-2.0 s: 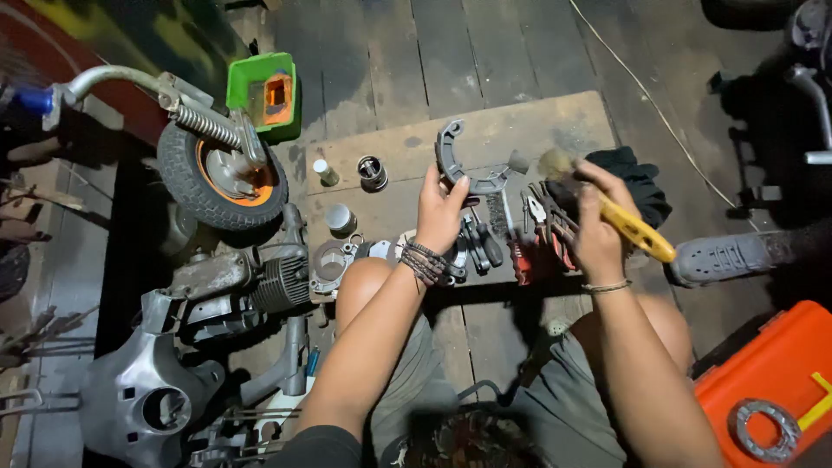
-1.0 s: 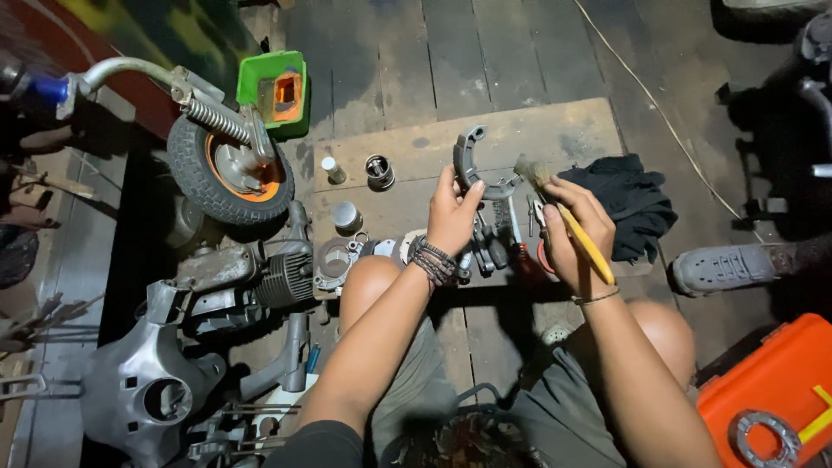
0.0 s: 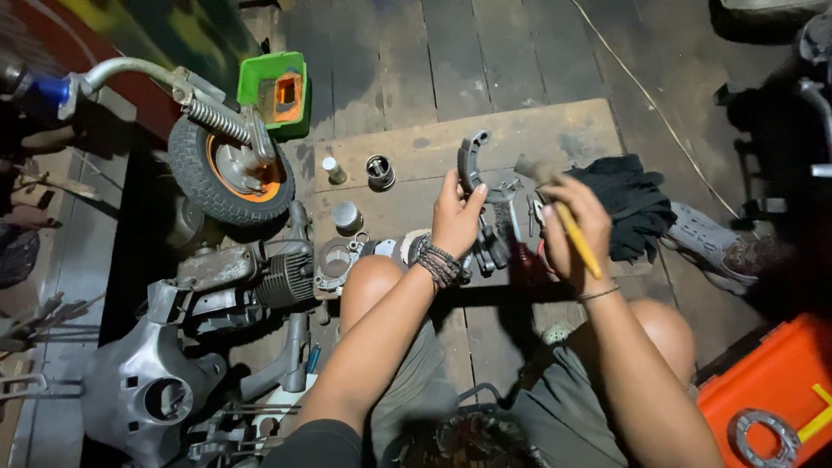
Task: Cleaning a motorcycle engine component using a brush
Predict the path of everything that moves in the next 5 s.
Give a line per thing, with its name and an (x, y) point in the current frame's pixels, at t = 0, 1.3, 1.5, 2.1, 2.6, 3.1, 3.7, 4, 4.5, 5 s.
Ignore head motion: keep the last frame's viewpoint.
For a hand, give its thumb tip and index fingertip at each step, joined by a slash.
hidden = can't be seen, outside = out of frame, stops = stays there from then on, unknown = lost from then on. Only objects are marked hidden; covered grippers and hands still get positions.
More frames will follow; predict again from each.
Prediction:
curved grey metal brake shoe: (471, 169) (467, 169) (458, 166) (439, 165) (447, 169) (452, 171) (455, 173) (476, 178) (468, 191) (460, 188)
yellow-handled paintbrush: (564, 217) (562, 224) (528, 244) (540, 234) (544, 232) (551, 230) (579, 220) (563, 223) (574, 224) (586, 219)
left hand: (479, 187)/(471, 174) (478, 184)/(468, 173) (470, 181)/(461, 173) (442, 166)/(434, 162) (452, 171)/(442, 162) (452, 173)/(446, 161) (453, 173)/(448, 156) (465, 180)/(459, 144) (471, 178)/(480, 165) (469, 178)/(476, 167)
right hand: (549, 205)/(543, 191) (547, 211)/(541, 199) (511, 230)/(502, 218) (526, 223)/(515, 210) (528, 217)/(519, 206) (536, 215)/(528, 201) (559, 206)/(558, 193) (537, 217)/(532, 202) (541, 219)/(535, 202) (550, 215)/(545, 202)

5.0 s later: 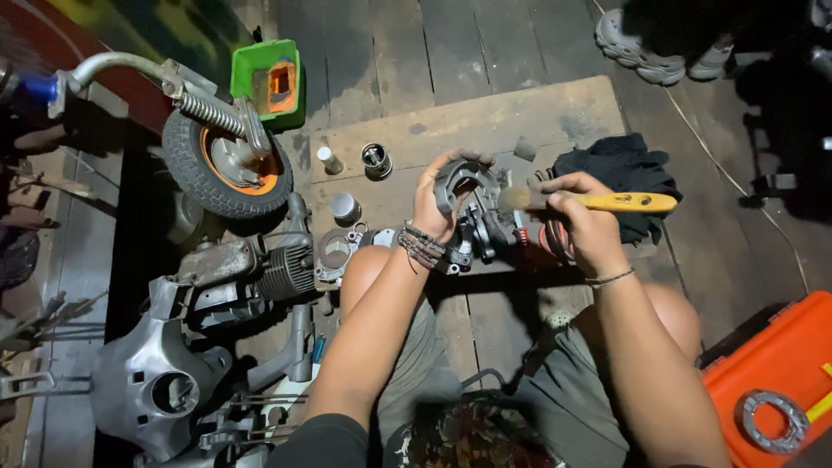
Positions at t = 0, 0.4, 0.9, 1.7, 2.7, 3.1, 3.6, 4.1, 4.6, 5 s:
curved grey metal brake shoe: (456, 174) (461, 173) (464, 176) (462, 181) (491, 189) (501, 201) (504, 203) (507, 204) (508, 201) (507, 187)
yellow-handled paintbrush: (586, 202) (596, 202) (584, 206) (578, 204) (582, 209) (581, 209) (574, 212) (576, 204) (565, 210) (586, 209)
left hand: (465, 163)/(472, 151) (459, 161)/(469, 154) (469, 163)/(472, 154) (482, 173)/(483, 162) (488, 180)/(491, 170) (499, 195)/(501, 178) (496, 197)/(500, 181) (499, 202)/(496, 173) (495, 203)/(503, 177) (492, 199)/(500, 172)
right hand: (549, 199)/(544, 185) (559, 192)/(557, 174) (545, 209)/(539, 192) (543, 199)/(532, 196) (549, 187)/(552, 180) (546, 189)/(555, 172) (542, 192)/(546, 182) (545, 184)/(553, 176) (540, 189)/(544, 179) (560, 181)/(563, 173)

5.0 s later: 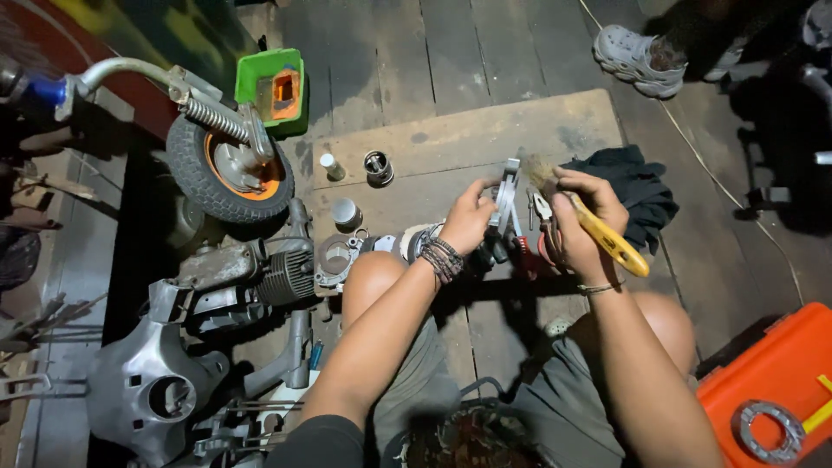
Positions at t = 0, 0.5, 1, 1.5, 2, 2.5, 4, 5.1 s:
yellow-handled paintbrush: (585, 218) (582, 216) (563, 222) (566, 225) (597, 211) (582, 218) (586, 213) (585, 212)
left hand: (492, 208)/(500, 181) (498, 209)/(503, 182) (496, 208)/(503, 183) (483, 203)/(490, 179) (488, 198)/(493, 169) (484, 193)/(486, 160) (494, 198)/(508, 163) (486, 198)/(488, 170)
right hand: (560, 191)/(562, 183) (553, 191)/(559, 182) (533, 203)/(534, 193) (531, 209)/(528, 201) (555, 202)/(547, 199) (544, 211)/(536, 203) (550, 214)/(542, 207) (547, 195)/(542, 187)

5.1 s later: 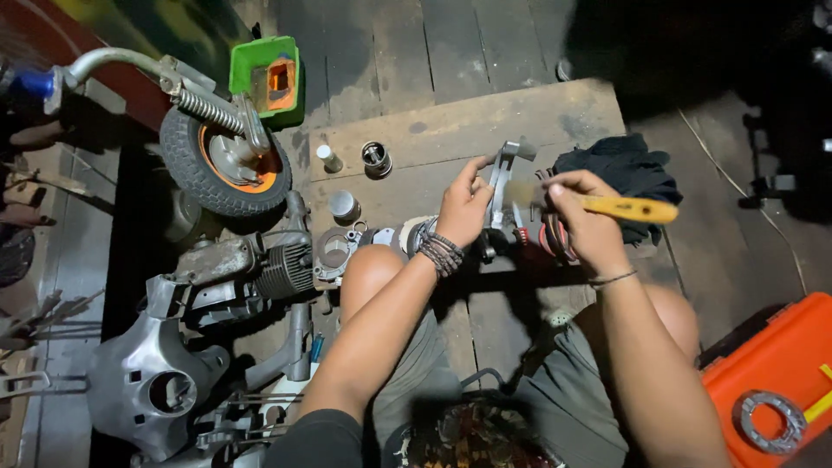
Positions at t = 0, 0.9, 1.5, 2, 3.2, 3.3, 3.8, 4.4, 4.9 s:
yellow-handled paintbrush: (589, 203) (592, 205) (599, 200) (573, 213) (564, 216) (573, 206) (568, 209) (571, 212) (605, 206)
left hand: (487, 189)/(489, 160) (492, 192)/(492, 164) (494, 199)/(501, 171) (497, 202)/(503, 175) (499, 205)/(508, 178) (500, 206)/(507, 178) (493, 200)/(501, 176) (492, 202)/(501, 175) (497, 200)/(505, 167)
right hand: (550, 186)/(545, 177) (556, 187)/(553, 180) (574, 175)/(572, 170) (544, 190)/(543, 183) (536, 196)/(533, 190) (551, 185)/(548, 179) (544, 191)/(539, 184) (545, 190)/(542, 187) (572, 183)/(563, 181)

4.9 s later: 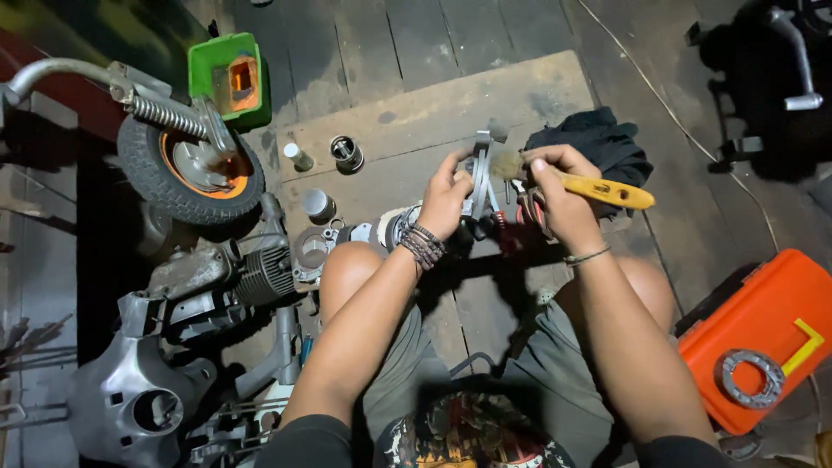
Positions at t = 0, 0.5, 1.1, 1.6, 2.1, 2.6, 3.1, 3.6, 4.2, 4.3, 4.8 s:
yellow-handled paintbrush: (571, 182) (559, 189) (574, 183) (557, 186) (569, 181) (569, 185) (558, 188) (564, 186) (550, 189) (552, 187) (594, 173)
left hand: (466, 185)/(472, 150) (463, 178)/(469, 143) (461, 174)/(466, 141) (456, 173)/(463, 140) (455, 171)/(456, 141) (461, 176)/(468, 143) (462, 183)/(469, 152) (468, 192)/(477, 161) (470, 193)/(479, 165) (465, 189)/(474, 161) (473, 195)/(483, 166)
right hand: (536, 161)/(528, 160) (518, 179)/(509, 182) (527, 178)/(518, 184) (515, 191)/(508, 197) (526, 177)/(517, 182) (522, 181)/(514, 189) (515, 181)/(507, 183) (537, 161)/(533, 162) (518, 168)/(516, 164) (521, 164)/(519, 160) (565, 144)/(559, 143)

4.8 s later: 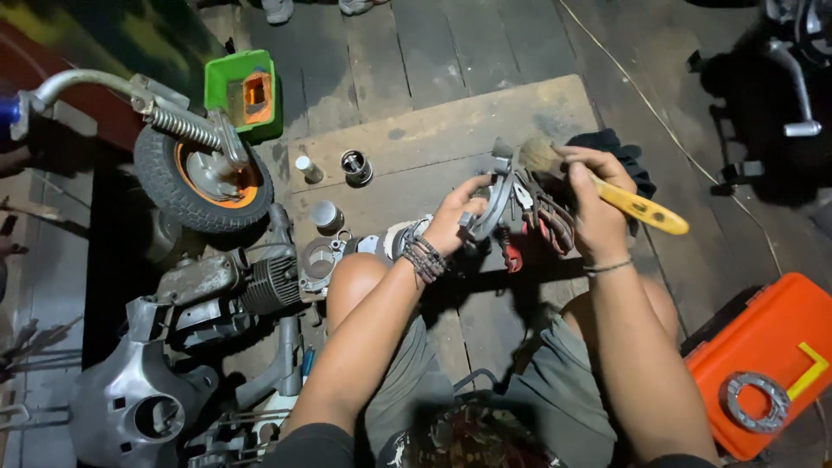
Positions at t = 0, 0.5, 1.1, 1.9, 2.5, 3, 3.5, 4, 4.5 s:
curved grey metal brake shoe: (495, 202) (492, 202) (495, 204) (489, 193) (483, 188) (484, 189) (482, 187) (485, 191) (486, 193)
yellow-handled paintbrush: (602, 190) (592, 192) (598, 191) (570, 202) (537, 217) (552, 208) stops
left hand: (481, 209)/(491, 182) (480, 205)/(489, 176) (479, 207)/(491, 175) (472, 204)/(482, 174) (466, 201)/(476, 171) stops
right hand: (574, 162)/(568, 160) (558, 167)/(553, 168) (568, 164)/(558, 166) (544, 175)/(541, 174) (509, 194)/(507, 195) (527, 184)/(524, 184) (520, 192)/(516, 194) (521, 191)/(519, 197) (530, 187)/(528, 194)

